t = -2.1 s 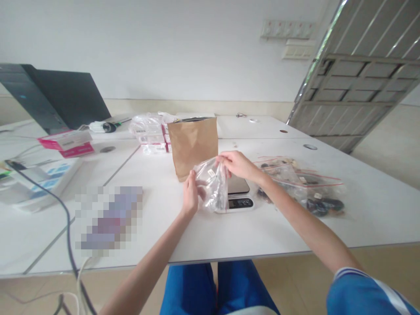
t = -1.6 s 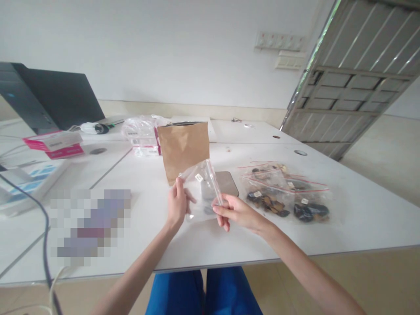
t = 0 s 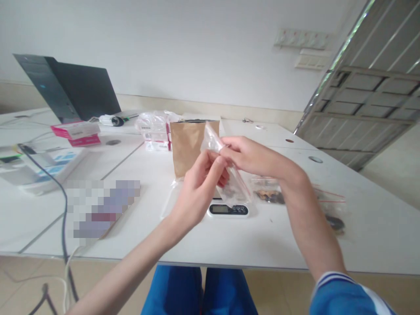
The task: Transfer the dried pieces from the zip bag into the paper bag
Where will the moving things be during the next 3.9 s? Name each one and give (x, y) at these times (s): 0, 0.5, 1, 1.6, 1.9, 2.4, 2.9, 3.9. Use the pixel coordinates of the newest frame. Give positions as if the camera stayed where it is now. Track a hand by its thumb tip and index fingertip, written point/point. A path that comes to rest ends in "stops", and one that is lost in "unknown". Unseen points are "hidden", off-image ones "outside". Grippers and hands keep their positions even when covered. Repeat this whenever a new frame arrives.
clear zip bag for dried pieces: (224, 168) (207, 169) (204, 161) (202, 177) (195, 179) (198, 183) (191, 181) (188, 179)
bunch of dark dried pieces: (230, 161) (218, 160) (204, 158) (193, 180) hidden hidden hidden (193, 113)
bunch of tan dried pieces: (241, 175) (227, 173) (212, 171) (206, 191) hidden hidden hidden hidden
left hand: (222, 158)/(223, 170) (197, 150)/(200, 164) (181, 163)/(188, 182) (179, 173)/(205, 170) (181, 169)/(199, 168) (182, 176)/(195, 170) (178, 181)/(188, 177) (182, 181)/(191, 174)
right hand: (216, 151)/(227, 161) (194, 160)/(204, 163) (211, 145)/(224, 148) (207, 157)/(205, 157) (198, 196)/(185, 177) (196, 192)/(191, 177) (181, 187)/(184, 188) (191, 119)/(188, 118)

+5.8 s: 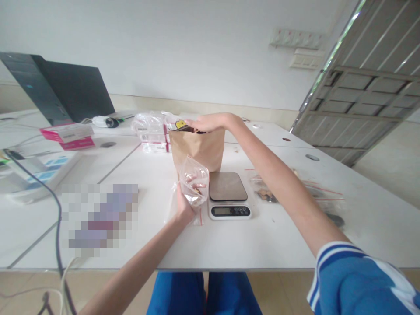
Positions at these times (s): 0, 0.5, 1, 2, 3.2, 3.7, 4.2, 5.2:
clear zip bag for dried pieces: (194, 182) (193, 182) (194, 183) (194, 184) (198, 185) (196, 185) (200, 188) (208, 195)
bunch of tan dried pieces: (196, 189) (195, 189) (198, 176) (206, 142) hidden hidden hidden hidden
right hand: (182, 127)/(193, 136) (191, 129)/(196, 141) (199, 208)/(194, 197) (195, 150)/(192, 145) (197, 122)/(195, 124) (200, 186)/(197, 196) (192, 192)/(197, 189) (205, 167)/(206, 167)

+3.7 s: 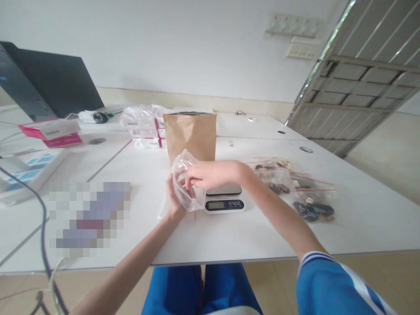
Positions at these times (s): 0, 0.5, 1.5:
clear zip bag for dried pieces: (188, 181) (192, 184) (200, 190)
right hand: (191, 182)/(188, 192) (183, 188)/(189, 185) (196, 162)/(198, 162)

